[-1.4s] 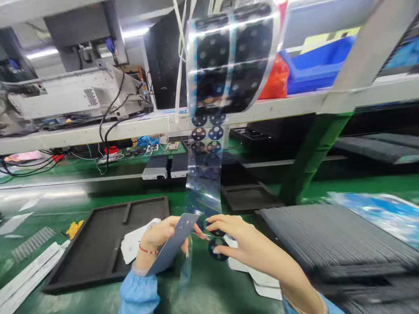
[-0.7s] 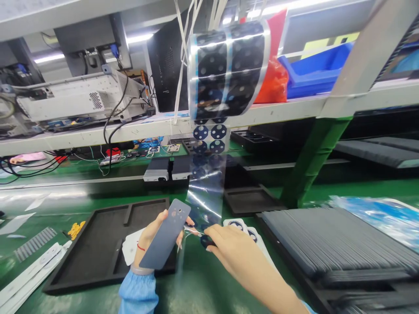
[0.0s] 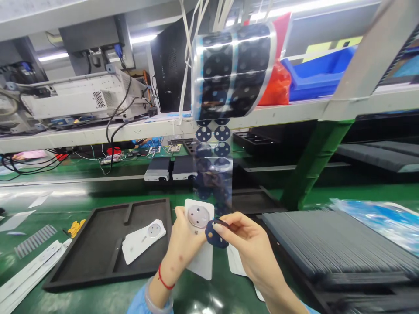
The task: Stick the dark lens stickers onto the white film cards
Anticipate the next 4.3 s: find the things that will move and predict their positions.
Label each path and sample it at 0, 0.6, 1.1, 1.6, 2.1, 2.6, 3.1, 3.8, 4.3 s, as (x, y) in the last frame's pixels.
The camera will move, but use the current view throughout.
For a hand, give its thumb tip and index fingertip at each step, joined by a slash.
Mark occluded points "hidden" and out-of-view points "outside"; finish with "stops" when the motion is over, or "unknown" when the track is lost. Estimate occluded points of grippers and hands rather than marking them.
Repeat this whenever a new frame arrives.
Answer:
white film card: (200, 239) (213, 250) (214, 251) (214, 251) (214, 252) (213, 253) (212, 254) (219, 257) (227, 265)
dark round lens sticker: (217, 234) (212, 223) (213, 224) (213, 225) (213, 226) (212, 226) (211, 228) (215, 227) (221, 232)
left hand: (213, 226)/(190, 217) (209, 233)/(203, 211) (212, 236)/(204, 211) (212, 236)/(201, 210) (210, 238)/(200, 210) (208, 239)/(199, 211) (200, 226)/(205, 217) (208, 226)/(216, 226) (216, 242)/(211, 209)
right hand: (214, 223)/(220, 227) (213, 218)/(223, 229) (214, 218)/(224, 230) (214, 218)/(226, 232) (214, 219)/(226, 231) (212, 220)/(223, 233) (212, 222)/(220, 228) (226, 208)/(218, 223) (212, 229)/(214, 214)

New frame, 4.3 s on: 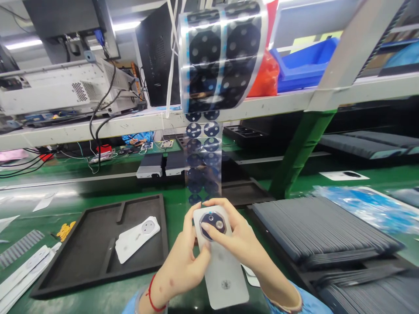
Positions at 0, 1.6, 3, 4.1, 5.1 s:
white film card: (220, 256) (243, 241) (243, 241) hidden hidden
white film card: (138, 239) (140, 234) (153, 234) (200, 237) (206, 241)
dark round lens sticker: (213, 226) (232, 224) (232, 224) hidden hidden
left hand: (208, 236)/(203, 204) (155, 225)/(149, 219) (157, 209)/(179, 221) (211, 228)/(185, 201) (206, 224)/(191, 201)
right hand: (204, 223)/(206, 208) (228, 193)/(233, 196) (192, 222)/(181, 222) (206, 214)/(211, 217) (206, 214)/(210, 218)

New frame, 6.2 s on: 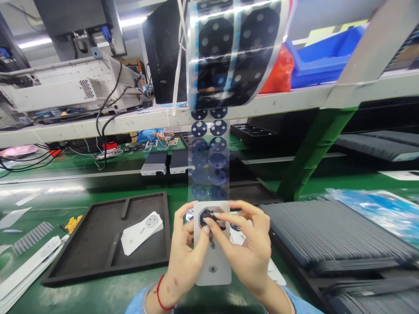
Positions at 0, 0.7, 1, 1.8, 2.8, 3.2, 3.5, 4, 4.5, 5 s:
white film card: (213, 242) (207, 244) (229, 234) (248, 249) (248, 249) (248, 249) hidden hidden hidden hidden
white film card: (142, 234) (142, 234) (142, 234) (158, 230) (159, 240) (163, 240) (193, 250) (208, 248) (211, 251) (211, 251)
dark round lens sticker: (212, 220) (205, 217) (224, 207) (235, 225) hidden hidden hidden hidden hidden hidden
dark round lens sticker: hidden hidden hidden hidden (207, 235) (216, 253) (215, 236) (206, 227) (208, 230) (209, 230)
left hand: (209, 223)/(193, 205) (203, 212)/(191, 207) (186, 205)/(191, 205) (167, 222)/(160, 210) (148, 219)/(180, 227) (174, 231)/(173, 213) (205, 225)/(182, 211) (190, 214)/(192, 201) (190, 222)/(194, 200) (192, 223)/(197, 200)
right hand: (214, 217)/(215, 218) (207, 219)/(201, 203) (223, 199)/(224, 201) (241, 195)/(245, 201) (207, 232)/(195, 229) (214, 245)/(223, 249) (213, 225)/(222, 230) (207, 222)/(214, 228) stops

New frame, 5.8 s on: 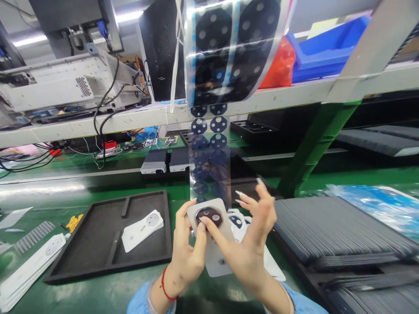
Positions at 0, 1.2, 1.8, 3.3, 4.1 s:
white film card: (213, 238) (258, 229) (253, 246) hidden hidden
white film card: (143, 231) (143, 230) (164, 230) (185, 223) (210, 236)
dark round lens sticker: (209, 219) (245, 208) (248, 227) hidden hidden
dark round lens sticker: hidden hidden hidden (213, 206) (208, 213)
left hand: (201, 222)/(195, 203) (157, 229)/(150, 211) (173, 221)/(172, 202) (194, 204)/(175, 198) (195, 217)/(190, 200)
right hand: (212, 213)/(247, 192) (241, 202)/(246, 201) (245, 184)/(248, 176) (214, 207)/(228, 209) (211, 213)/(223, 221)

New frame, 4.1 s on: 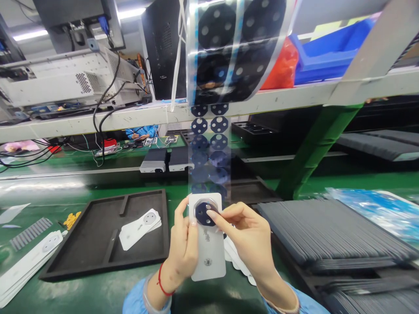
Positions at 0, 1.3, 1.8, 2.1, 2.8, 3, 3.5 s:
white film card: (208, 236) (206, 239) (206, 239) (203, 236) (204, 248) (202, 218) (248, 233)
dark round lens sticker: (206, 214) (206, 215) (207, 215) (206, 215) (204, 219) (205, 207) (233, 213)
left hand: (193, 217)/(188, 200) (195, 218)/(189, 200) (192, 218)/(190, 201) (202, 221)/(196, 206) (196, 211)/(189, 210) (183, 206)/(184, 205) (155, 222)/(150, 214)
right hand: (209, 213)/(221, 221) (209, 215)/(221, 222) (209, 214)/(220, 221) (208, 214)/(216, 218) (209, 208)/(202, 207) (212, 208)/(214, 205) (230, 208)/(234, 206)

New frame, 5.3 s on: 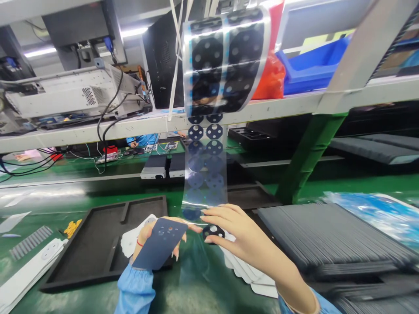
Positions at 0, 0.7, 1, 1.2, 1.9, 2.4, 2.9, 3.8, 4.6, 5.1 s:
white film card: (160, 244) (156, 240) (190, 235) (198, 241) (213, 254) (210, 257) (211, 258) (215, 263) (255, 234) (246, 235)
dark round lens sticker: (213, 234) (210, 246) (215, 232) (216, 222) (208, 229) (207, 230) (206, 230) (211, 233) (255, 207) (235, 215)
left hand: (153, 222)/(186, 231) (169, 226)/(161, 212) (205, 226)/(180, 209) (207, 220)/(189, 207) (204, 236)/(204, 216) (208, 241)/(195, 205) (206, 242)/(194, 207) (205, 229)/(197, 211) (166, 221)/(163, 204) (151, 225)/(147, 220)
right hand: (207, 236)/(200, 222) (211, 244)/(222, 247) (216, 224)/(225, 225) (213, 221)/(224, 215) (210, 224)/(219, 230) (210, 225)/(218, 230) (209, 225)/(218, 231) (215, 213)/(209, 218) (251, 194)/(255, 191) (232, 211)/(233, 206)

